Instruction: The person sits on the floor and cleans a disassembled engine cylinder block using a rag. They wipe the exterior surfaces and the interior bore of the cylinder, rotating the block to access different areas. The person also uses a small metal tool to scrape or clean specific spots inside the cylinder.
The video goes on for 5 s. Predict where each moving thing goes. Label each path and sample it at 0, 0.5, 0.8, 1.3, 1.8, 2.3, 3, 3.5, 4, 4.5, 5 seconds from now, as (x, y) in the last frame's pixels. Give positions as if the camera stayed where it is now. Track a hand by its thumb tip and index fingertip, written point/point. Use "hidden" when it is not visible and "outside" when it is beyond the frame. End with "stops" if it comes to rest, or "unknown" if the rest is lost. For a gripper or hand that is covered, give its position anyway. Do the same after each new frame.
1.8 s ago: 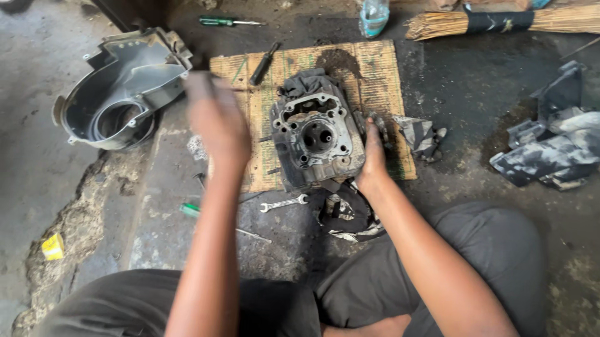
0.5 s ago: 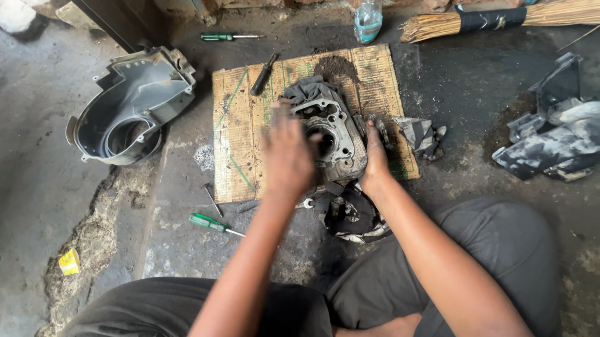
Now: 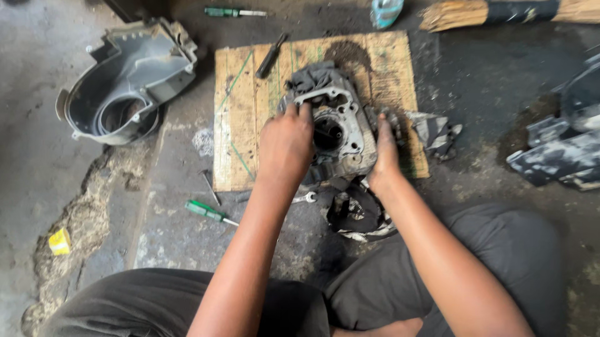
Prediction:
steel engine valve: (322, 131) (318, 131) (316, 130) hidden hidden hidden (325, 134) (324, 132) (310, 124) (294, 115) (275, 103)
left hand: (299, 132)/(300, 115) (301, 143)/(305, 110) (303, 144)/(307, 117) (321, 157)/(320, 116) (349, 125)/(315, 88) (326, 135)/(305, 108) (323, 136)/(297, 116) (332, 131)/(294, 111) (330, 144)/(322, 119) (330, 141)/(327, 117) (261, 114)/(254, 78)

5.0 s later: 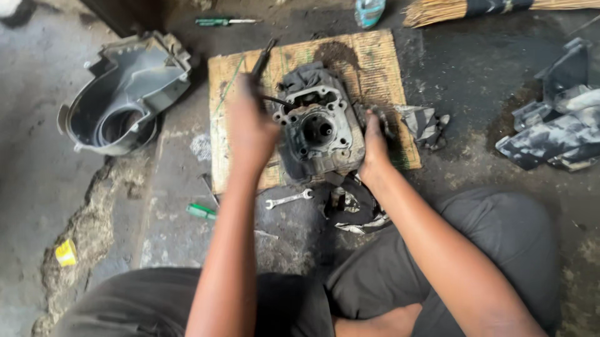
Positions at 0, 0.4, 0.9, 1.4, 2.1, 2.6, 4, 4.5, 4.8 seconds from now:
steel engine valve: (267, 98) hidden hidden hidden hidden hidden (214, 78) (304, 106) (316, 111)
left hand: (255, 109)/(247, 75) (305, 132)/(294, 99) (318, 131)/(312, 110) (353, 124)/(310, 79) (331, 143)/(325, 107) (325, 127)/(309, 116) (230, 83)/(222, 82) (307, 111)/(296, 102) (321, 117)/(305, 107)
right hand: (373, 114)/(349, 117) (374, 114)/(357, 117) (374, 113)/(351, 112) (374, 111)/(366, 120) (378, 114)/(352, 117) (374, 115)/(356, 120) (376, 115)/(363, 119) (373, 115)/(357, 119) (373, 114)/(354, 115)

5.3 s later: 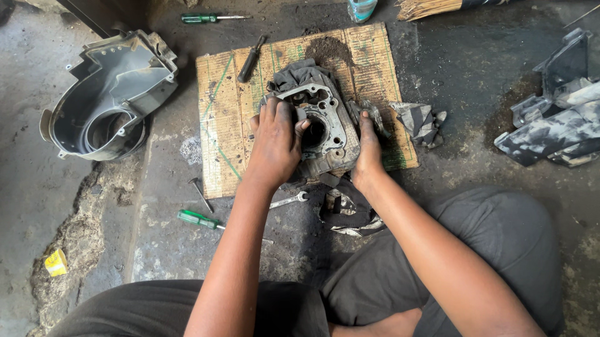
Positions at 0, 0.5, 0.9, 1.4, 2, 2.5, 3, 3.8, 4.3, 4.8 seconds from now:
grey metal engine cylinder head: (314, 129) (313, 128) (314, 129) (313, 129) (313, 130) (315, 130) (312, 131) (324, 122) (325, 118) (311, 113)
left hand: (306, 122)/(290, 113) (303, 125)/(289, 117) (300, 122)/(284, 104) (299, 122)/(283, 104) (299, 121)/(287, 109) (313, 127)/(297, 117) (313, 124)/(294, 95) (363, 111)/(323, 42) (337, 97)/(328, 62) (379, 87)/(358, 51)

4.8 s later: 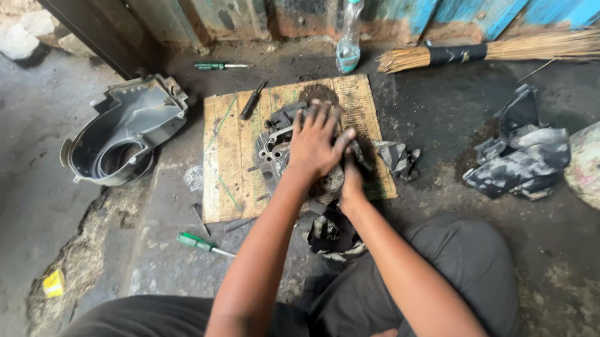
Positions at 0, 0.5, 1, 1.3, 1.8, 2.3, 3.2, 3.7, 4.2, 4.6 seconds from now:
grey metal engine cylinder head: (295, 156) (301, 167) (299, 169) (300, 169) (296, 171) (299, 171) (297, 171) (294, 174) stops
steel engine valve: hidden (303, 165) (296, 165) (277, 158) (230, 141) (278, 154) (276, 152) (272, 149) (298, 157) (317, 164)
left hand: (349, 137)/(333, 108) (290, 108)/(273, 104) (298, 173)/(288, 149) (305, 166)/(291, 156) (223, 133)/(215, 132) (286, 156)/(275, 154) (285, 152)/(280, 151) (277, 150)/(274, 141) (252, 152)/(238, 142) (261, 161)/(251, 158)
right hand: (347, 157)/(330, 161) (346, 153)/(337, 161) (345, 153)/(326, 157) (346, 152)/(328, 157) (344, 154)/(328, 160) (345, 153)/(336, 159) (343, 152)/(332, 159) (337, 177)/(351, 174) (313, 162)/(310, 155) (333, 147)/(327, 152)

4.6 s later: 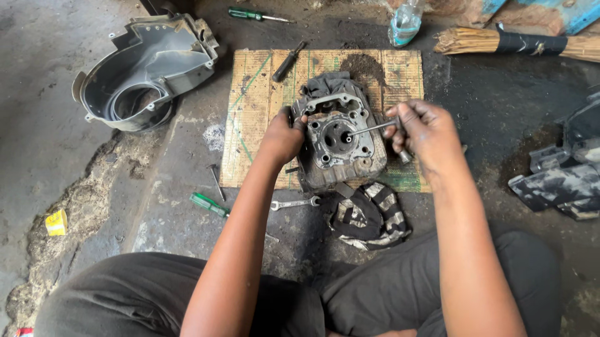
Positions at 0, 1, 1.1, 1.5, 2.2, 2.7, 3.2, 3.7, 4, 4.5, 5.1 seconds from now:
steel engine valve: (377, 126) (367, 145) (367, 145) (366, 142) (409, 99) (385, 103) (393, 100) (454, 131) (425, 138) (439, 139) (387, 132)
steel engine valve: (217, 183) (217, 183) (217, 183) (217, 183) (217, 183) (217, 183) (217, 183) (217, 183) (217, 185) (216, 186) (268, 93)
left hand: (302, 115)/(289, 110) (303, 113)/(289, 112) (303, 112)/(289, 111) (303, 110)/(289, 110) (304, 111)/(290, 105) (305, 116)/(300, 105) (303, 124)/(301, 107) (164, 24)/(188, 30) (255, 170)/(249, 164) (215, 167)/(208, 159) (269, 97)/(271, 86)
right hand: (397, 110)/(387, 115) (386, 116)/(386, 111) (374, 134)/(377, 124) (365, 154)/(371, 131) (429, 102)/(436, 83) (396, 108)/(400, 90) (416, 95)/(418, 82) (452, 89)/(442, 95) (432, 109)/(421, 110) (438, 108)/(432, 106) (394, 113)/(395, 101)

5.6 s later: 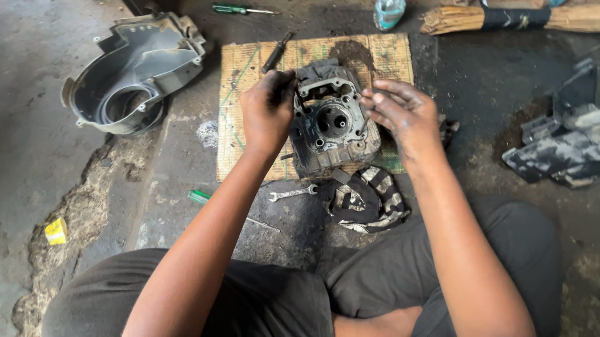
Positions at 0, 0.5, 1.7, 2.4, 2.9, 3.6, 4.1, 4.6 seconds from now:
grey metal engine cylinder head: (334, 123) (334, 123) (334, 123) (322, 133) stops
black and white striped rag: (367, 198) (367, 198) (367, 198) (362, 199) (386, 160) (375, 149) (347, 176) (354, 176)
steel engine valve: (370, 101) (368, 105) (361, 126) (361, 126) hidden hidden hidden hidden
steel engine valve: (298, 94) (300, 99) (311, 103) (311, 103) hidden hidden hidden hidden
left hand: (293, 79)/(289, 77) (300, 86)/(297, 80) (292, 102)/(284, 84) (273, 93)/(262, 99) (356, 158)/(333, 124) (361, 143)/(346, 132) (354, 147)/(352, 131) (354, 148)/(338, 146)
right hand: (378, 97)/(376, 85) (368, 108)/(368, 95) (375, 133)/(381, 126) (376, 189)/(384, 178) (396, 139)/(386, 134) (391, 123)/(391, 113) (370, 164)/(360, 128) (374, 164)/(372, 146)

